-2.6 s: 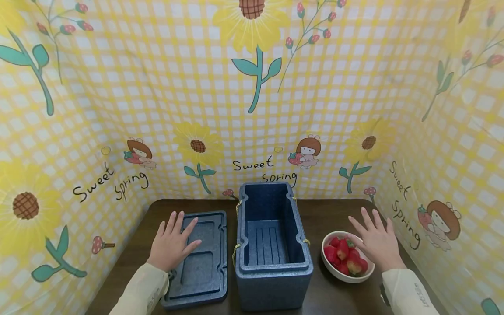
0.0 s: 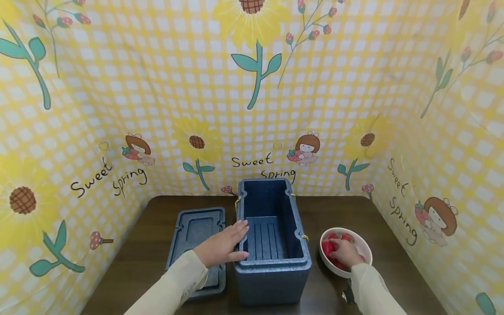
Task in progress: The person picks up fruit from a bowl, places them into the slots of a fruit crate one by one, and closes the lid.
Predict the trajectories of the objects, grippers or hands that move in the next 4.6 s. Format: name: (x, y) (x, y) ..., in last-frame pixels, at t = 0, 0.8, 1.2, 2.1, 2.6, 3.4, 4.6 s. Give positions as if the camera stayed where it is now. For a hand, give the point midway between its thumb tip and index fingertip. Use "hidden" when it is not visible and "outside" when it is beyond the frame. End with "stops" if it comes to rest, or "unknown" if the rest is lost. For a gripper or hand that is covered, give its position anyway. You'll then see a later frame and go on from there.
red strawberry with pale yellow end: hidden hidden (333, 223) (314, 187) (294, 179) (269, 184) (254, 207)
right hand: (320, 245) (318, 240) (322, 224) (302, 187) (283, 179) (259, 184) (251, 194)

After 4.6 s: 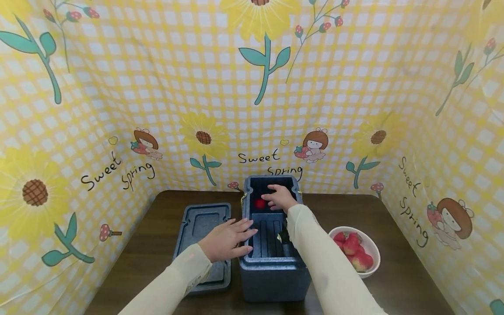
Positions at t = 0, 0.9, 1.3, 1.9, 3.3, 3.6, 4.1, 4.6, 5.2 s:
red strawberry with pale yellow end: (260, 204) (269, 249) stops
large red strawberry: (351, 245) (351, 245) (351, 245) (351, 245) (348, 242) (349, 237) (350, 228) (350, 221) (350, 205)
right hand: (257, 190) (299, 179) (339, 197) (351, 231) (335, 243) (336, 238) (337, 228) (339, 221) (336, 205)

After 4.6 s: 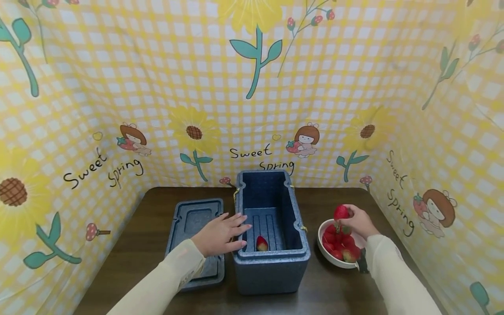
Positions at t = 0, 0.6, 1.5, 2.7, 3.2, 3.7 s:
large red strawberry: (341, 214) (341, 198) (306, 179) (260, 170) (260, 186) (257, 192)
right hand: (330, 214) (327, 199) (295, 179) (249, 172) (249, 187) (248, 193)

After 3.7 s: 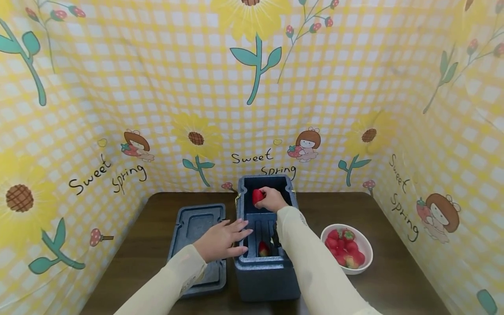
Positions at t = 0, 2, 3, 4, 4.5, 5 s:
large red strawberry: (258, 197) (253, 216) stops
right hand: (249, 198) (298, 185) (341, 228) (334, 236) stops

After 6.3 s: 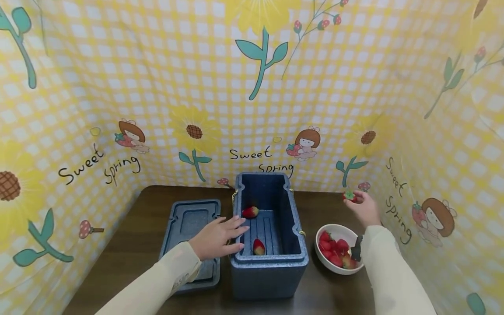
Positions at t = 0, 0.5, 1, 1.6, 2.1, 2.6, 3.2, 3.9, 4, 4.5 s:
strawberry with green leaves: (353, 197) (336, 188) (308, 176) (279, 169) (270, 175) (264, 189) (260, 194) (265, 245) stops
right hand: (339, 196) (324, 186) (294, 175) (265, 168) (258, 176) (254, 190) (252, 190) (284, 174) (293, 175) (324, 190)

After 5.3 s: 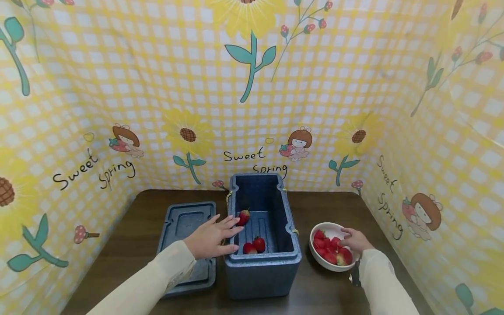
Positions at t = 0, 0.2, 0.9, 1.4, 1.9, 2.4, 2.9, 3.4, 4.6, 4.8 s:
small red strawberry: (336, 242) (336, 242) (336, 242) (330, 242) (334, 232) (337, 222) (341, 187) (328, 179) (264, 176) (264, 177)
right hand: (330, 236) (329, 239) (324, 244) (320, 243) unknown

